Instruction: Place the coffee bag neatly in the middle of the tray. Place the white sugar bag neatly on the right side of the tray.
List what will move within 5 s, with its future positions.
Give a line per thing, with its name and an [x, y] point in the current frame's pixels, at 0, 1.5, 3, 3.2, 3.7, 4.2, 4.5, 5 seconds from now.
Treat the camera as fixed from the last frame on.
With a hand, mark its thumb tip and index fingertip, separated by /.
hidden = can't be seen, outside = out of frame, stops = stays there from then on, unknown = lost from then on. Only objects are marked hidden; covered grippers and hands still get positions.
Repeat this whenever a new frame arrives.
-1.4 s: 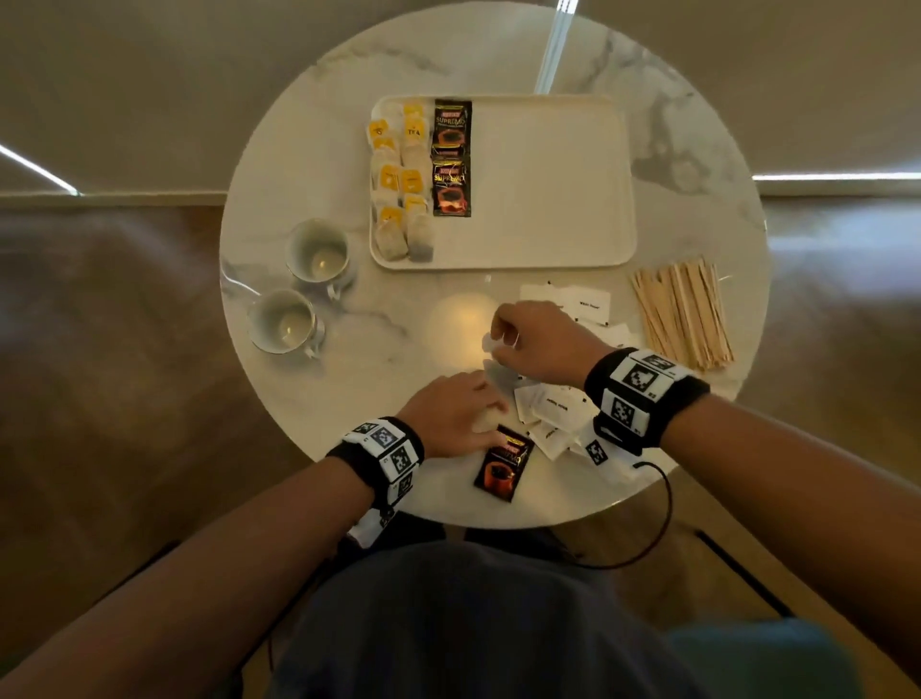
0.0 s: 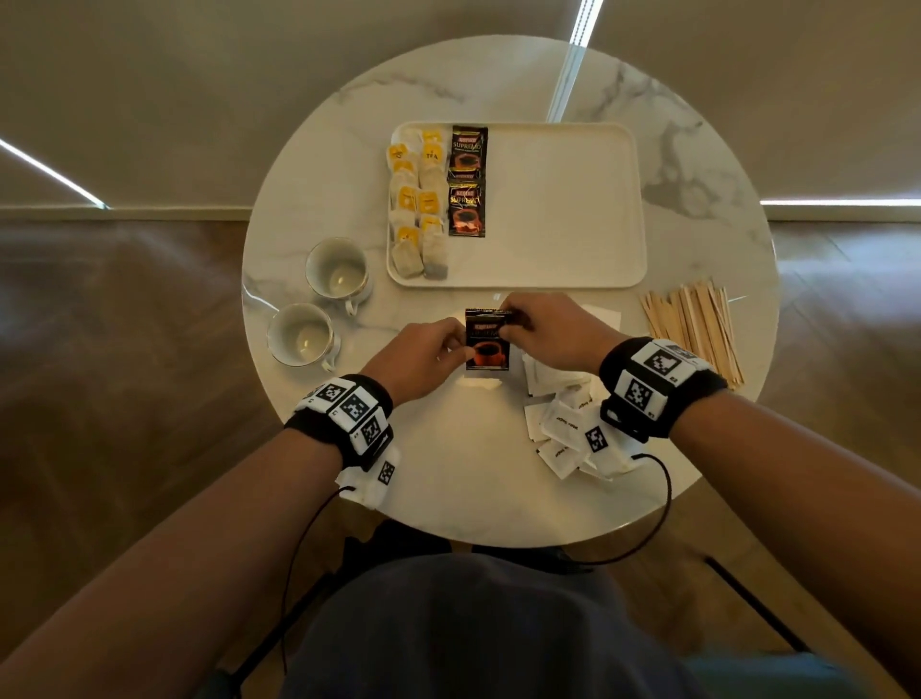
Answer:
black coffee sachet: [488, 339] [464, 249] stops
white sugar packets: hidden hidden [565, 362] [564, 355] [570, 365] [589, 342] [603, 325] [578, 321]
left hand: [469, 350]/[464, 347] [463, 289]/[470, 285] [554, 389]/[553, 361] [548, 371]/[547, 360] [551, 361]/[552, 348] [557, 335]/[550, 307] [551, 332]/[548, 316] [562, 328]/[562, 324]
right hand: [503, 328]/[502, 323] [492, 230]/[495, 229] [597, 363]/[590, 365] [592, 368]/[586, 354] [587, 354]/[585, 356] [604, 333]/[601, 344] [618, 314]/[615, 325] [594, 314]/[590, 323]

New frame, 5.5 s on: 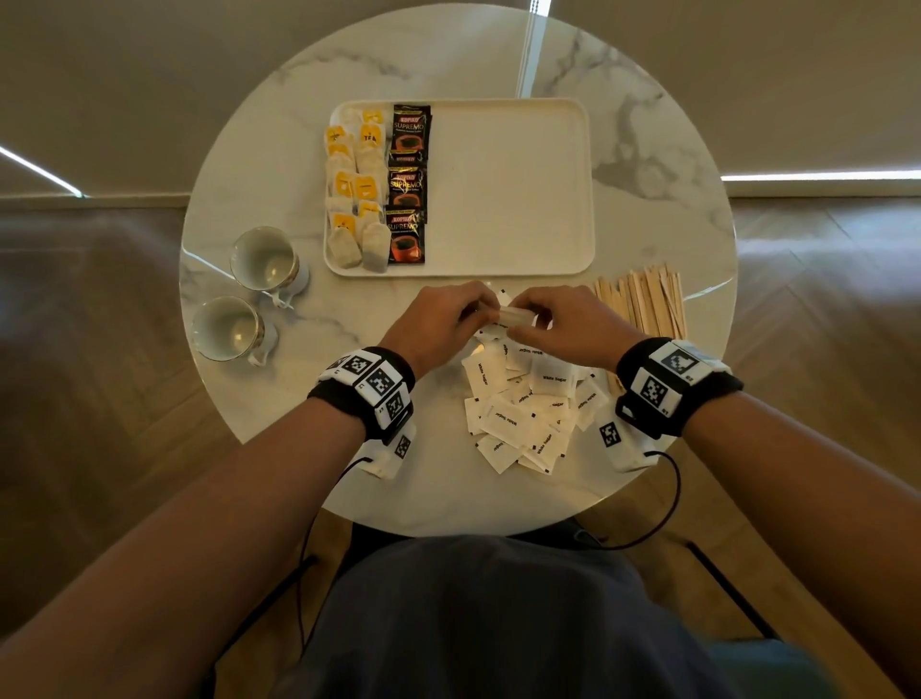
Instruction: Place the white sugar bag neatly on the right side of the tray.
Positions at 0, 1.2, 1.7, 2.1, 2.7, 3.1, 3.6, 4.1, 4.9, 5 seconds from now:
white sugar packets: [514, 317] [510, 317] [481, 317] [468, 308] [467, 202] [453, 141] [448, 125] [448, 129] stops
left hand: [492, 313]/[495, 308] [470, 353]/[479, 347] [465, 314]/[463, 298] [446, 297]/[444, 302] [430, 265]/[436, 258] [436, 269]/[446, 269] [440, 274]/[450, 271] [439, 273]/[448, 270] [487, 343]/[486, 328] [499, 364]/[495, 351]
right hand: [513, 325]/[511, 318] [523, 311]/[525, 315] [499, 308]/[499, 309] [483, 298]/[485, 299] [481, 190]/[484, 189] [465, 127]/[470, 128] [457, 117]/[464, 94] [455, 131]/[453, 111] [508, 284]/[505, 284] [518, 310]/[515, 310]

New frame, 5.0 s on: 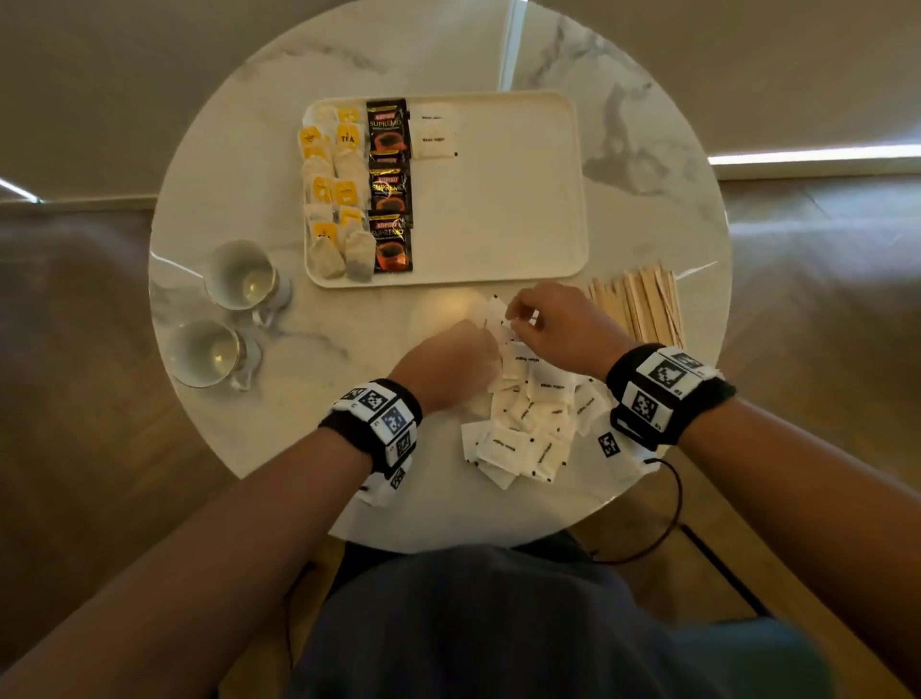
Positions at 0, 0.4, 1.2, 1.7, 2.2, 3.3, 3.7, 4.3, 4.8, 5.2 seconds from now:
white sugar packets: [505, 447] [507, 447] [482, 373] [513, 359] [511, 364] [481, 339] [475, 276] [441, 160] [432, 153] [432, 151]
left hand: [495, 374]/[490, 360] [504, 478]/[508, 427] [486, 379]/[468, 358] [494, 392]/[482, 374] [500, 438]/[492, 416] [461, 331]/[461, 325] [452, 291]/[441, 272] [432, 279]/[440, 274] stops
right hand: [514, 318]/[510, 318] [530, 366]/[520, 359] [521, 382]/[509, 359] [523, 350]/[530, 352] [524, 355]/[524, 355] [509, 338]/[496, 334] [498, 265]/[494, 264] [463, 146]/[462, 147] [446, 166]/[451, 127] [447, 177]/[449, 138]

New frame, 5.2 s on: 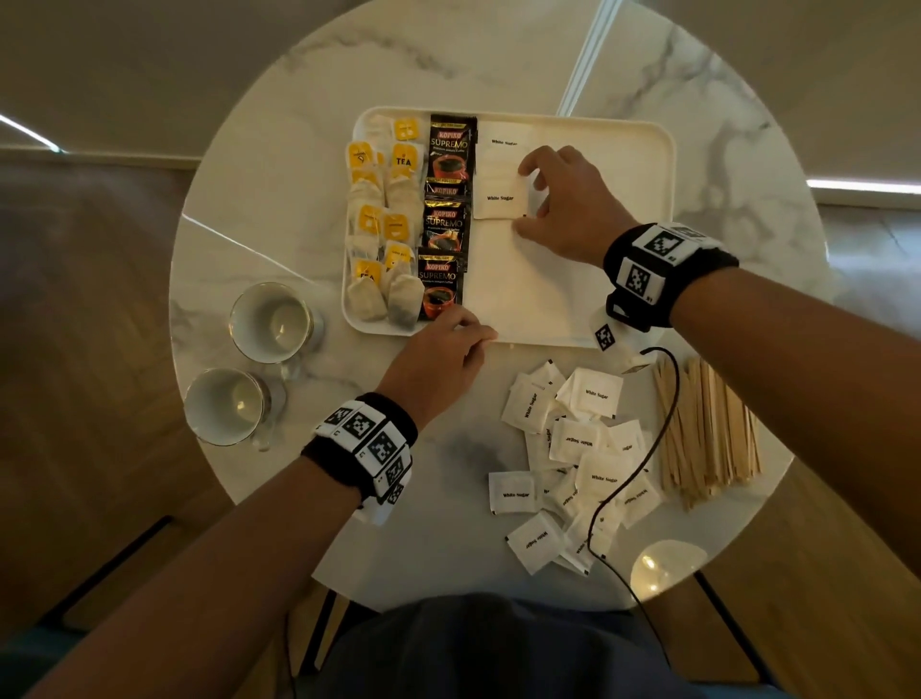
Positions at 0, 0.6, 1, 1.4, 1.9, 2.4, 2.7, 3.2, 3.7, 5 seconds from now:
white sugar packets: [527, 405] [527, 405] [525, 402] [541, 422] [586, 417] [608, 414] [606, 406] [566, 431] [548, 410] [497, 223]
left hand: [483, 345]/[492, 332] [515, 424]/[531, 393] [520, 422]/[519, 382] [525, 417]/[551, 401] [561, 427]/[569, 417] [562, 460]/[573, 435] [564, 429]/[565, 414] [542, 433]/[543, 412] [529, 419]/[512, 413] [474, 341]/[478, 336]
right hand: [514, 222]/[523, 175] [575, 379]/[567, 369] [579, 459]/[570, 446] [571, 451]/[572, 405] [606, 424]/[620, 428] [622, 433]/[628, 411] [626, 423]/[622, 407] [598, 424]/[587, 425] [571, 406]/[564, 403] [509, 231]/[518, 198]

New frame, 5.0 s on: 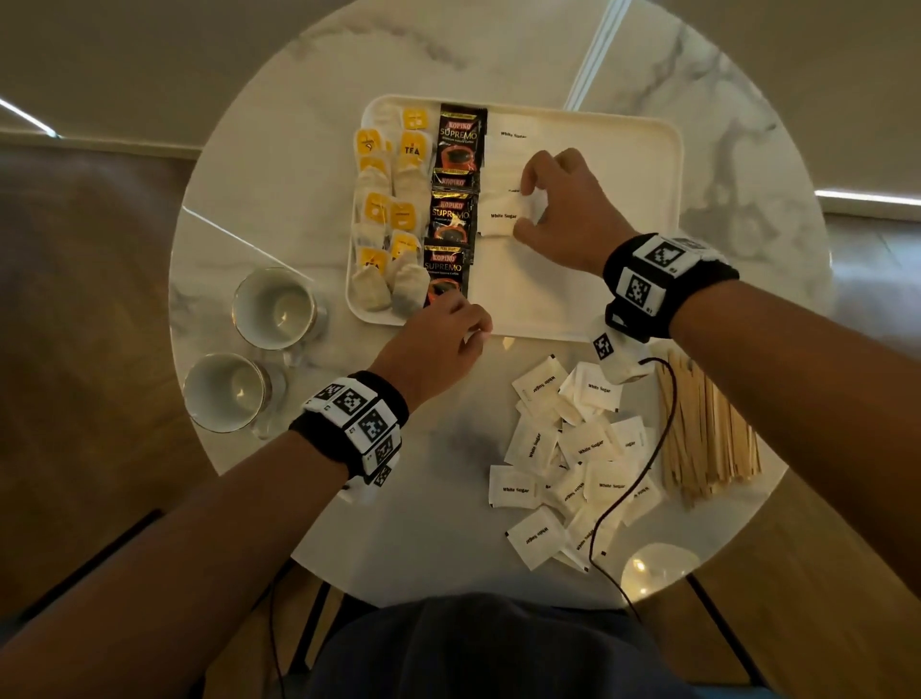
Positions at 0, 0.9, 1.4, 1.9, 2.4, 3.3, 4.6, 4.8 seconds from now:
white sugar packets: [540, 382] [540, 382] [542, 380] [552, 404] [584, 421] [581, 409] [519, 325] [516, 277]
left hand: [479, 334]/[483, 328] [523, 409]/[528, 395] [541, 417]/[533, 379] [536, 398]/[538, 390] [536, 460]/[543, 423] [517, 420]/[526, 417] [495, 325]/[489, 313] [484, 319]/[481, 305]
right hand: [517, 224]/[526, 190] [579, 368]/[571, 367] [603, 441]/[590, 438] [575, 441]/[578, 388] [605, 430]/[606, 431] [601, 416]/[594, 405] [541, 319]/[539, 319] [537, 266]/[536, 266]

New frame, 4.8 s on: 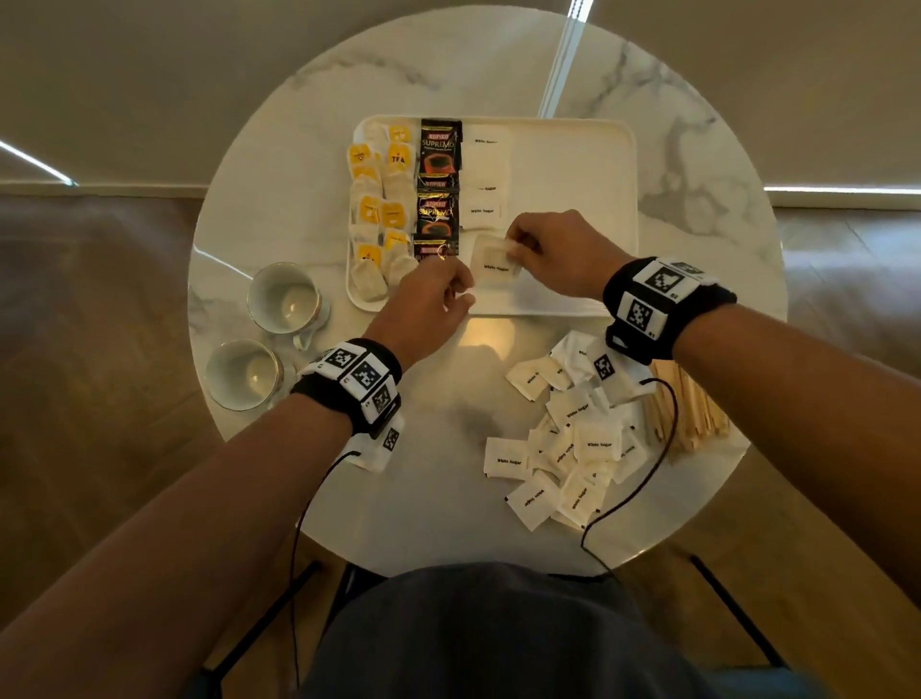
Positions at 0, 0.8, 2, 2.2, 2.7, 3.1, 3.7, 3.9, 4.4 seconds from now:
white sugar packets: [497, 259] [482, 238] [486, 246] stops
white sugar packets: [528, 379] [528, 379] [529, 390] [531, 396] [546, 395] [555, 393] [597, 377] [599, 370] [581, 385]
left hand: [469, 296]/[466, 284] [470, 314]/[473, 306] [528, 389]/[515, 379] [522, 381]/[519, 375] [542, 394]/[537, 380] [539, 389]/[542, 371] [578, 422]/[560, 397] [568, 412]/[559, 398] [565, 388]/[559, 377]
right hand: [513, 246]/[513, 248] [488, 231]/[489, 212] [580, 394]/[573, 397] [570, 393]/[563, 374] [554, 399]/[553, 392] [571, 391]/[586, 389] [615, 377]/[614, 363] [618, 368]/[617, 357] [597, 368]/[593, 364]

